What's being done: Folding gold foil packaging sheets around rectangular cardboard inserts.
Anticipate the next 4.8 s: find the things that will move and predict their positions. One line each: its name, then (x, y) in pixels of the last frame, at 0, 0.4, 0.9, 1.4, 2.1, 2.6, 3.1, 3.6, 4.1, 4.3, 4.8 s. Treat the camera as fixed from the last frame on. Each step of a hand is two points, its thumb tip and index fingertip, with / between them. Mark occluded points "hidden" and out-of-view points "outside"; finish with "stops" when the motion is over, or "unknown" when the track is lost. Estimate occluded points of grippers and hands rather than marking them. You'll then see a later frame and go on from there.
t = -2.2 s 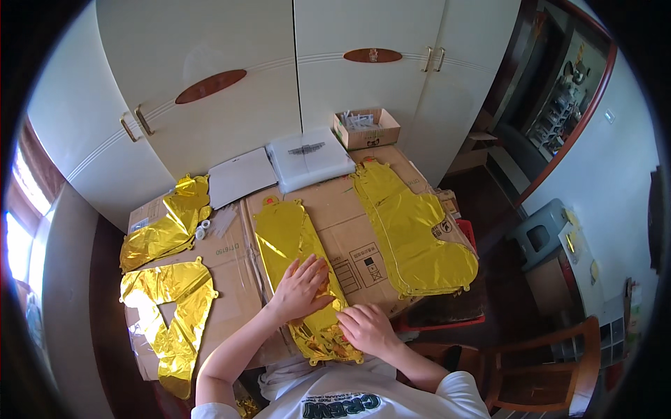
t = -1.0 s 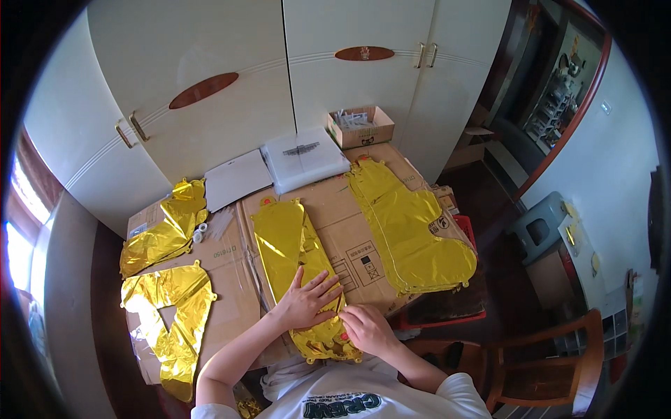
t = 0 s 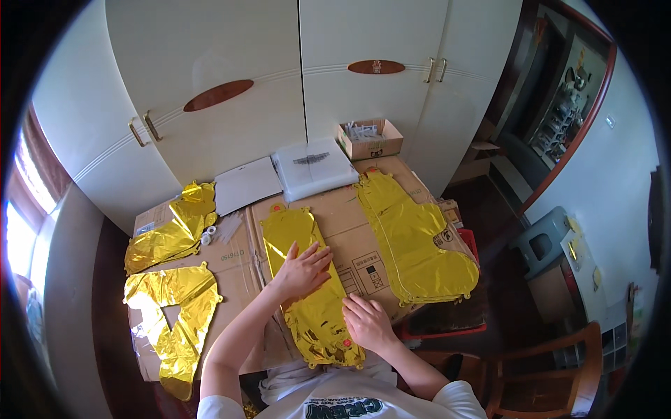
left hand: (327, 276)/(329, 254) (327, 265)/(331, 244) (317, 230)/(309, 230) (324, 227)/(315, 226) (337, 270)/(330, 246) (340, 289)/(338, 255) (336, 266)/(338, 238) (330, 243)/(335, 223) (337, 263)/(329, 213) (337, 265)/(328, 213) unknown
right hand: (346, 317)/(347, 310) (346, 318)/(347, 310) (347, 318)/(346, 310) (347, 319)/(346, 310) (347, 318)/(346, 310) (347, 319)/(346, 310) (347, 319)/(346, 309) (348, 319)/(346, 310) (350, 320)/(347, 311) (350, 314)/(348, 307) (356, 281)/(342, 275)

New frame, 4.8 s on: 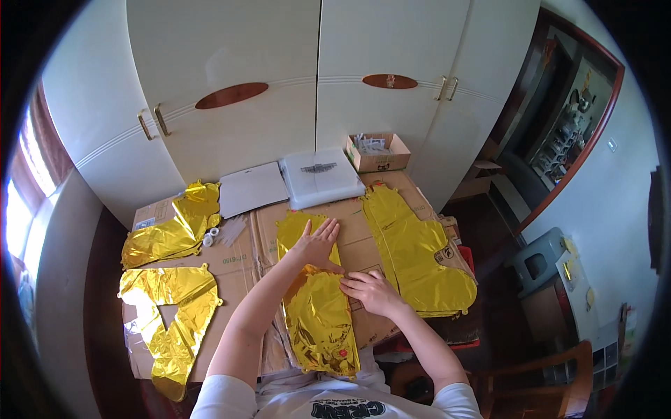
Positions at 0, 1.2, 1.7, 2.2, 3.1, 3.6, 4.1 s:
long gold foil balloon sheet: (316, 291) (315, 293) (316, 291) (316, 291) (302, 297) (303, 294) (307, 294)
right hand: (357, 293)/(343, 286) (365, 321)/(352, 317) (365, 321)/(351, 317) (367, 319)/(351, 317) (328, 293)/(326, 274) (289, 261)/(283, 251) (279, 252)/(275, 245)

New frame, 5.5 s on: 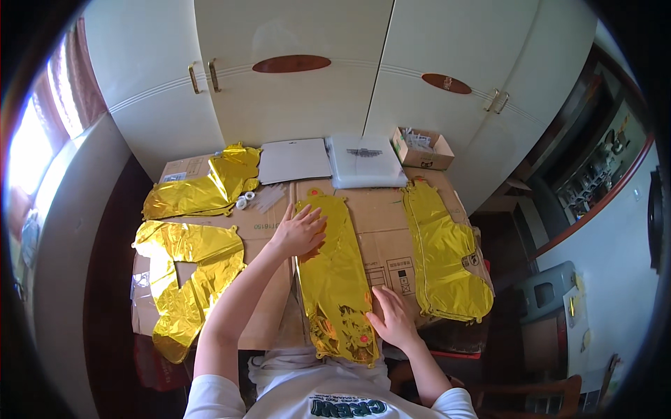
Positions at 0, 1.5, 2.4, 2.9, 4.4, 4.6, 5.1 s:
white rectangular cardboard insert: (295, 160) (295, 160) (323, 201) (331, 241) (327, 252) stops
left hand: (322, 236)/(323, 215) (293, 182)/(292, 173) (307, 228)/(314, 227) (294, 251)/(262, 214) (298, 265)/(291, 237) (307, 265)/(321, 244) (330, 279)/(346, 263)
right hand: (368, 313)/(376, 288) (390, 282)/(393, 268) (395, 254)/(389, 239) (365, 248)/(371, 224) (355, 287)/(355, 279) (346, 308)/(345, 299) (341, 318)/(333, 307)

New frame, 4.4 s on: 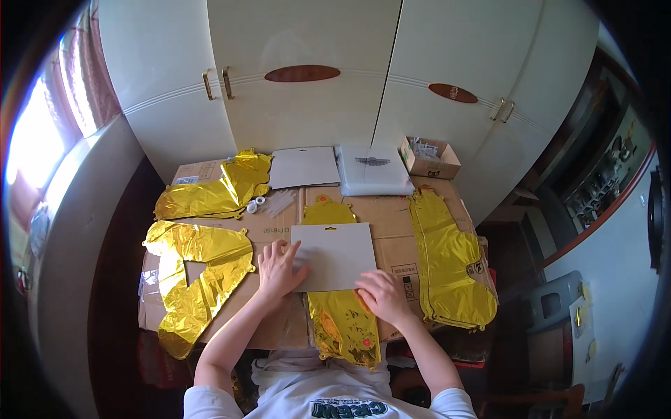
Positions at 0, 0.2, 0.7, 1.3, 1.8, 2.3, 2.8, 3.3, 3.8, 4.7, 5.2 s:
long gold foil balloon sheet: (340, 294) (340, 294) (340, 294) (340, 294) (340, 294) (340, 294) (340, 294) (334, 290) (332, 254) stops
left hand: (305, 269)/(299, 241) (314, 269)/(328, 249) (336, 284)/(352, 268) (338, 282)/(353, 270) unknown
right hand: (360, 291)/(360, 284) (351, 312)/(350, 303) (345, 321)/(338, 310) (347, 322)/(335, 313) (352, 311)/(345, 300) (367, 293)/(358, 285) (389, 346)/(362, 323) (365, 335)/(353, 329) (351, 253)/(350, 254) (355, 271)/(359, 246) (355, 271)/(357, 245)

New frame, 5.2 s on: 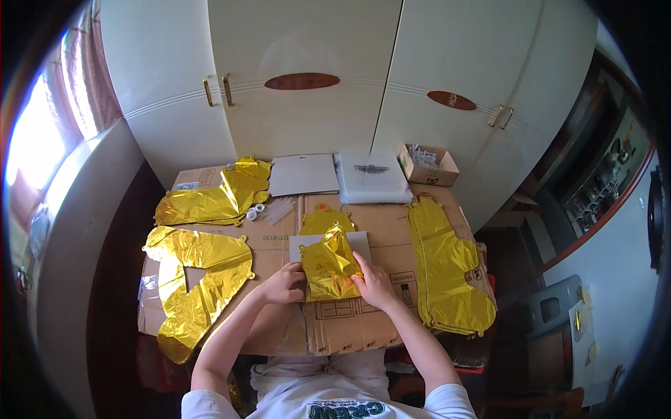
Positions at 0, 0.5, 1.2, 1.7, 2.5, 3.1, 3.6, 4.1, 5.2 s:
left hand: (309, 294)/(309, 278) (313, 287)/(307, 285) (313, 288)/(312, 276) (359, 333)/(352, 295) (359, 330)/(355, 290) stops
right hand: (354, 278)/(356, 252) (354, 277)/(355, 251) (354, 277)/(353, 251) (353, 276)/(357, 244) (353, 274)/(357, 247) (356, 270)/(356, 248) (358, 295)/(361, 263) (358, 281)/(363, 247) (363, 244)/(364, 236)

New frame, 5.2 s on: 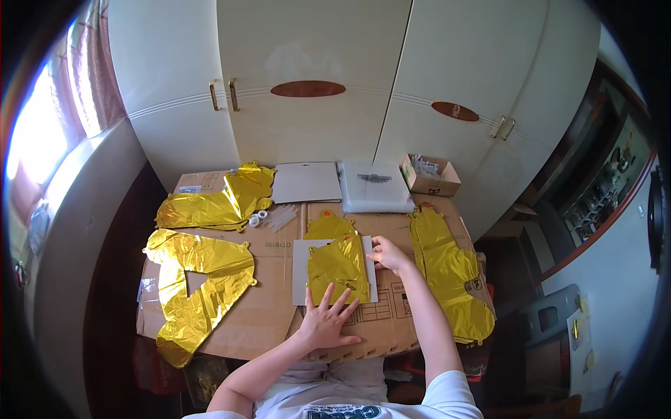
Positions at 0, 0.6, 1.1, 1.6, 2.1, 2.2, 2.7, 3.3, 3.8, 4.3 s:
white rectangular cardboard insert: (334, 270) (406, 250) stops
right hand: (366, 253)/(367, 245) (439, 242)/(445, 230) (369, 291)/(370, 289) (357, 291)/(364, 284) (364, 279)/(366, 274) (368, 277)/(366, 271) (374, 286)/(363, 274) (369, 278)/(360, 263) (368, 275)/(361, 258) (361, 253)/(358, 238)

